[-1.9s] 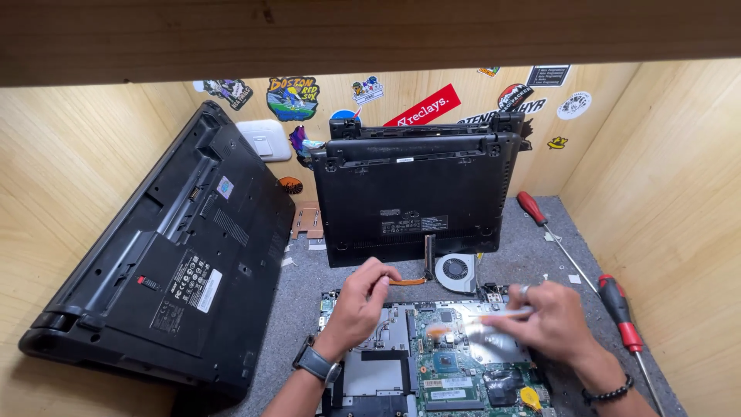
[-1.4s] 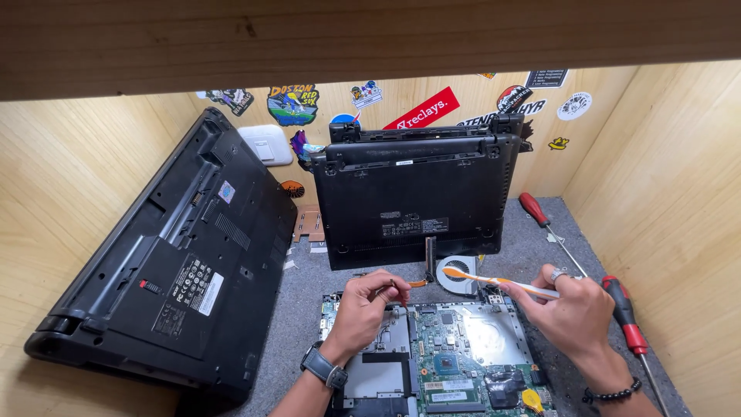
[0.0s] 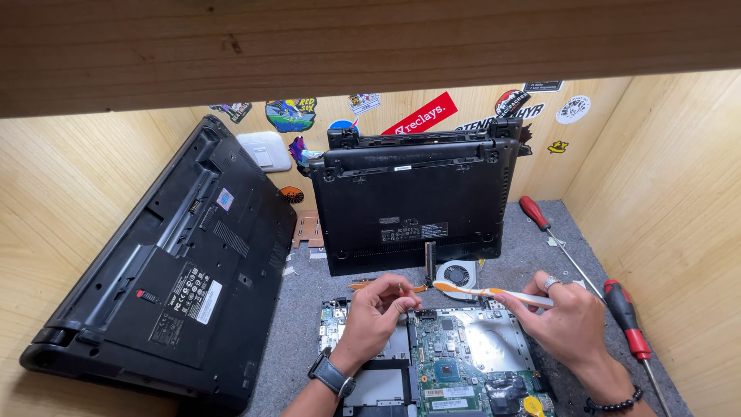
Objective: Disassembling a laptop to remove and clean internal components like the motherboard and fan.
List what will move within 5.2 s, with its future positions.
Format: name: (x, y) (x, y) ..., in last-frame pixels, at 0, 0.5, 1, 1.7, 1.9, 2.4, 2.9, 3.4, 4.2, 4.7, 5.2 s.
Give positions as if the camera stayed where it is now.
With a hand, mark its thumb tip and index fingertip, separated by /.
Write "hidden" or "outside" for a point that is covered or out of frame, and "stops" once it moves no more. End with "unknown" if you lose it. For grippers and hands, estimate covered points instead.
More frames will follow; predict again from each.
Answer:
orange and white toothbrush: (493, 293) (496, 286) (496, 288) (403, 300) (409, 299) (412, 302) (421, 305) (421, 309) (429, 315) (402, 320) (378, 341)
small red precision screwdriver: (411, 301) (405, 296) (404, 295) hidden hidden hidden hidden hidden hidden (391, 286) (375, 274)
left hand: (412, 297)/(414, 291) (404, 299)/(422, 284) (407, 299)/(422, 289) (421, 303)/(412, 306) (416, 303)/(418, 297) (416, 308)/(422, 292) (417, 313)/(416, 305) (419, 310)/(415, 305) (415, 308)/(423, 300) (395, 285)/(397, 278) (380, 275)/(381, 268)
right hand: (498, 299)/(532, 307) (503, 292)/(529, 300) (502, 294)/(526, 300) (405, 295)/(413, 292) (411, 295)/(409, 290) (418, 305)/(399, 293) (425, 303)/(406, 282) (411, 300)/(409, 273) (414, 298)/(405, 278) (408, 322)/(408, 310) (422, 319)/(410, 319)

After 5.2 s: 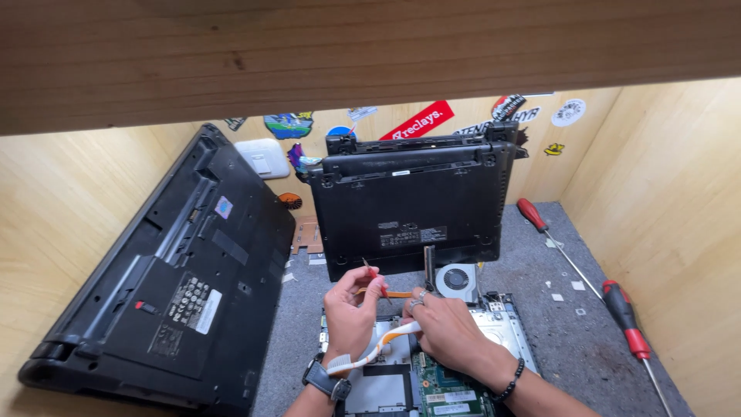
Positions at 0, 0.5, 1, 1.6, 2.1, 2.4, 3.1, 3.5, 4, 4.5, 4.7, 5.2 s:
orange and white toothbrush: (380, 345) (433, 307) (501, 316) (518, 348) (522, 292) (516, 293) (511, 291) (505, 346) (492, 360) (502, 304) (502, 303) (502, 278)
small red precision screwdriver: (375, 278) (387, 286) (402, 295) (402, 296) (412, 320) (414, 317) (417, 313) (418, 316) (415, 311) (421, 332) (422, 327) (401, 287)
left hand: (380, 279)/(381, 272) (393, 289)/(394, 279) (406, 300)/(410, 293) (399, 302)/(408, 306) (426, 333)/(413, 327) (424, 332)/(411, 327) (418, 329)/(411, 330) (427, 324)/(411, 333) (421, 316)/(407, 326) (428, 330)/(408, 342) (430, 331)/(413, 336) (408, 296)/(422, 300)
right hand: (423, 322)/(411, 323) (452, 292)/(461, 298) (518, 320)/(517, 321) (532, 341)/(542, 343) (546, 295)/(553, 304) (537, 296)/(547, 305) (535, 295)/(547, 307) (511, 356)/(513, 351) (512, 361)/(550, 359) (525, 316)/(562, 327) (521, 314)/(561, 326) (518, 299)/(515, 304)

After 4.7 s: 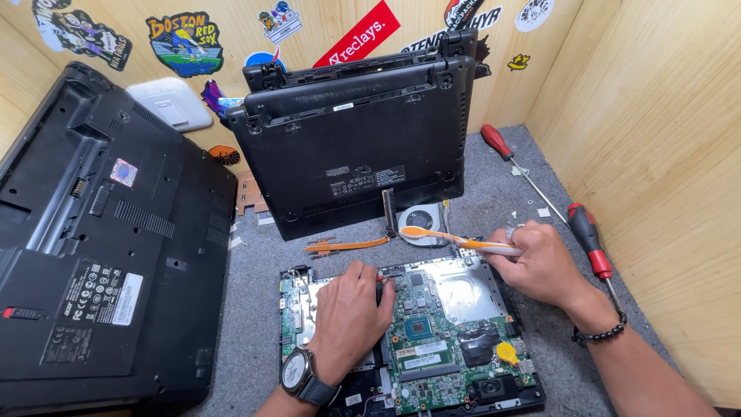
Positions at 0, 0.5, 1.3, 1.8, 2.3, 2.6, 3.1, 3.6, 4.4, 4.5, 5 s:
orange and white toothbrush: (465, 243) (464, 217) (463, 245) (460, 246) (459, 245) (461, 246) (487, 255) (471, 256) (464, 272) (467, 274) (474, 276)
small red precision screwdriver: (383, 279) (353, 242) (420, 254) (420, 250) (422, 253) (415, 259) (418, 260) (421, 255) (426, 246) stops
left hand: (392, 282)/(375, 289) (361, 251)/(377, 253) (421, 248)/(436, 251) (418, 249)/(437, 249) (427, 254)/(439, 261) (433, 255)/(433, 261) (444, 262)/(421, 269) (434, 260)/(440, 249) (430, 261)/(439, 246) (430, 261)/(434, 252) (426, 254)/(433, 245)
right hand: (486, 252)/(526, 260) (480, 238)/(479, 243) (470, 255)/(459, 252) (471, 256)/(459, 251) (470, 256)/(458, 252) (470, 255)/(459, 251) (437, 270)/(462, 275) (424, 256)/(412, 246) (429, 250)/(418, 243) (428, 254)/(419, 235) (436, 246)/(426, 226)

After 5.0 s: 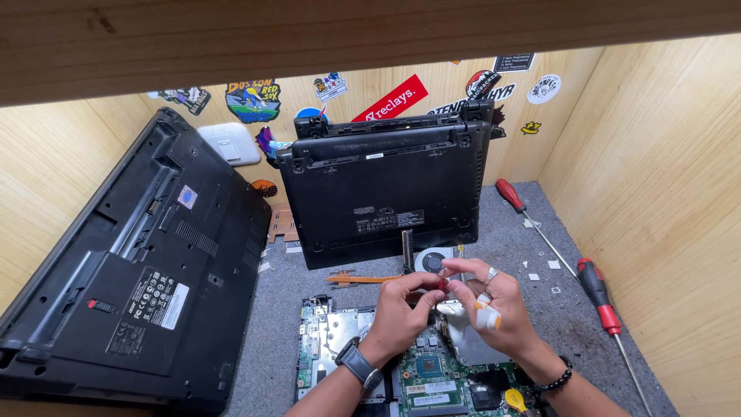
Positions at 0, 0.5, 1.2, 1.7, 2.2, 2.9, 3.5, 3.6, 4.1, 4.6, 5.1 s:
orange and white toothbrush: (487, 315) (454, 309) (465, 305) (480, 361) (490, 295) (535, 381) (493, 378) (491, 372) (498, 343) (535, 300) (540, 290)
small red precision screwdriver: (441, 284) (412, 262) (405, 262) (396, 258) (398, 256) (407, 266) (415, 267) (415, 268) (413, 268) (371, 253) (357, 250)
green laptop motherboard: (445, 372) (445, 372) (445, 372) (445, 372) (445, 372) (445, 372) (445, 372) (445, 372) (448, 374) (453, 361) (446, 354)
left hand: (443, 291)/(450, 282) (419, 270)/(420, 265) (407, 265)/(410, 260) (401, 265)/(409, 261) (402, 266)/(411, 262) (409, 273)/(419, 270) (415, 277)/(425, 273) (415, 277)/(425, 274) (414, 275)/(423, 274) (378, 261)/(388, 252) (366, 260)/(374, 250)
right hand: (453, 284)/(445, 265) (438, 302)/(439, 298) (488, 311)/(483, 305) (500, 344)/(496, 344) (501, 303)/(522, 301) (556, 378)/(579, 373) outside/(510, 353) outside/(511, 353) outside/(518, 359) (538, 358)/(531, 331) (533, 348)/(527, 324)

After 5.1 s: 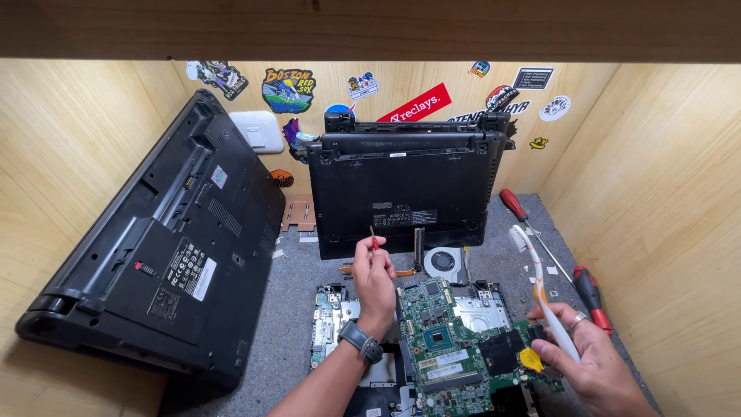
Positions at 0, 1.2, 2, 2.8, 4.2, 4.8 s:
orange and white toothbrush: (541, 292) (492, 215) (461, 259) (449, 284) (437, 291) (453, 275)
small red precision screwdriver: (375, 242) (419, 301) stops
green laptop motherboard: (455, 344) (413, 252) (377, 233) (379, 235) (382, 235) (387, 237)
left hand: (379, 254)/(387, 245) (377, 248)/(393, 247) (373, 252)/(335, 262) (374, 251)/(361, 246) stops
right hand: (533, 345)/(528, 323) (479, 242)/(473, 223) (472, 277)/(465, 263) (464, 292)/(457, 279) (457, 295)/(449, 283) (464, 289)/(457, 276)

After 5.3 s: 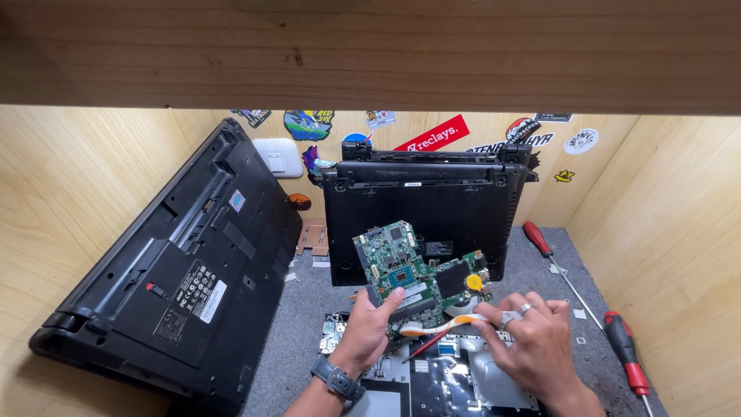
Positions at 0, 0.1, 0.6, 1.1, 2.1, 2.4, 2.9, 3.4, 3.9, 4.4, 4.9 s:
orange and white toothbrush: (461, 320) (479, 313) (484, 312) (452, 323) (488, 316) (498, 314) (467, 324) (492, 313) (492, 315) (458, 327) (477, 314)
green laptop motherboard: (418, 281) (422, 284) (424, 288) (425, 290) (437, 297) (434, 297) (436, 300) (431, 297) (431, 295) (428, 295) (415, 283)
left hand: (402, 290)/(362, 290) (405, 294)/(367, 289) (409, 298)/(374, 288) (409, 300)/(372, 290) (420, 312)/(389, 298) (417, 311)/(387, 298) (417, 313)/(389, 299) (415, 309)/(386, 297) (413, 308)/(385, 296) (413, 302)/(381, 294) (400, 292)/(363, 291)
right hand: (479, 323)/(478, 311) (491, 317)/(496, 307) (490, 319)/(517, 315) (470, 328)/(493, 320) (499, 323)/(511, 315) (507, 320)/(520, 312) (485, 329)/(498, 318) (504, 322)/(517, 310) (501, 325)/(516, 314) (476, 330)/(490, 321) (495, 323)/(507, 312)

